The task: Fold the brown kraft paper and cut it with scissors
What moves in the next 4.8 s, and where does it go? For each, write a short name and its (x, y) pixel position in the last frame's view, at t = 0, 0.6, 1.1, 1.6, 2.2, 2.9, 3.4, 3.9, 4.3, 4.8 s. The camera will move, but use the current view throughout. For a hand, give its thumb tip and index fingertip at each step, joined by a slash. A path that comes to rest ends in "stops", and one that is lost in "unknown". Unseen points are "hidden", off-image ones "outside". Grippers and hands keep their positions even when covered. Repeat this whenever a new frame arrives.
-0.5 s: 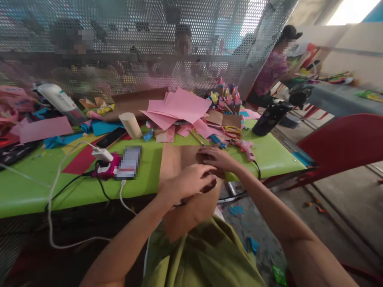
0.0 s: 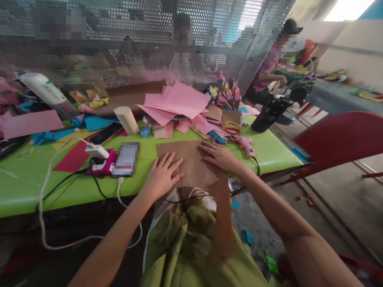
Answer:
brown kraft paper: (191, 166) (190, 169) (186, 173) (194, 165) (184, 160) (186, 162) (186, 162) (188, 161) (187, 159) (187, 153)
left hand: (181, 175)/(182, 160) (177, 177)/(178, 163) (157, 200)/(173, 173) (160, 173)/(164, 173) (155, 165)/(154, 164) (156, 170)/(159, 168) (155, 171)/(159, 169) (167, 172)/(174, 166) (183, 184)/(189, 167) (184, 189)/(188, 169)
right hand: (203, 159)/(198, 147) (215, 158)/(202, 153) (223, 183)/(206, 168) unknown

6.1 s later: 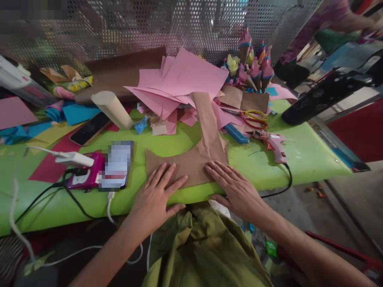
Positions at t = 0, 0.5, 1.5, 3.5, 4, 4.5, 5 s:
brown kraft paper: (190, 163) (188, 163) (180, 162) (145, 133) (141, 136) (147, 137) (148, 137)
red and yellow scissors: (248, 116) (248, 116) (248, 116) (260, 146) (228, 162) (229, 159) (229, 157)
left hand: (182, 202)/(186, 176) (179, 199)/(184, 175) (204, 171)/(210, 171) (175, 135)/(176, 136) (175, 132)/(178, 133) (181, 136)/(184, 135) (184, 136)/(187, 136)
right hand: (210, 195)/(206, 167) (209, 188)/(202, 164) (212, 186)/(201, 178) (260, 154)/(236, 141) (225, 171)/(210, 155) unknown

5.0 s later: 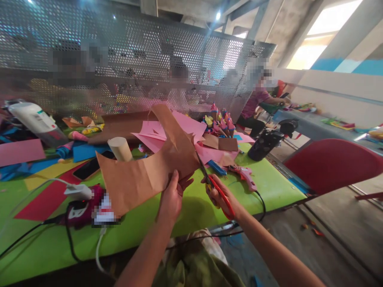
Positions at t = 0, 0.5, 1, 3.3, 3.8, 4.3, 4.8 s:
brown kraft paper: (153, 170) (155, 170) (155, 170) (169, 169) (170, 170) (171, 171) (170, 169)
red and yellow scissors: (212, 184) (215, 184) (214, 186) (222, 191) (222, 192) (221, 192) (222, 197)
left hand: (179, 169)/(181, 169) (181, 169)/(183, 171) (185, 173)/(183, 172) (189, 188)/(188, 190) unknown
right hand: (209, 190)/(202, 184) (209, 189)/(203, 185) (209, 191)/(204, 188) (215, 198)/(211, 193) (219, 204)/(212, 194) (215, 200)/(212, 198) (218, 209)/(211, 197)

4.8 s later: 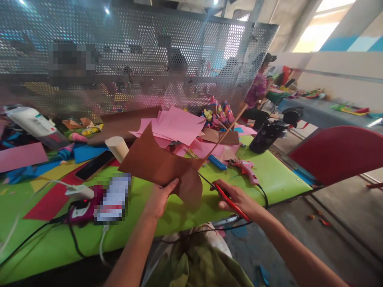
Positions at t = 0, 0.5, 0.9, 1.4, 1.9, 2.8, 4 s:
brown kraft paper: (168, 166) (169, 169) (175, 170) (176, 171) (179, 174) (180, 177) (187, 184)
left hand: (180, 178)/(175, 170) (182, 182)/(178, 174) (187, 185)/(181, 174) (187, 185)/(182, 175) (178, 175)/(176, 174) (184, 180)/(183, 177) (191, 187)/(189, 183)
right hand: (217, 205)/(210, 192) (211, 202)/(208, 194) (214, 204)/(209, 194) (211, 199)/(208, 195) (212, 203)/(209, 198) stops

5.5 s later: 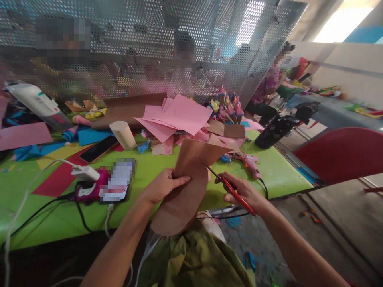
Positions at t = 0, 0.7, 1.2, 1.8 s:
brown kraft paper: (187, 185) (183, 192) (182, 193) (183, 199)
left hand: (194, 180)/(191, 181) (192, 173)/(193, 173) (194, 174)/(194, 176) (200, 181)/(203, 181)

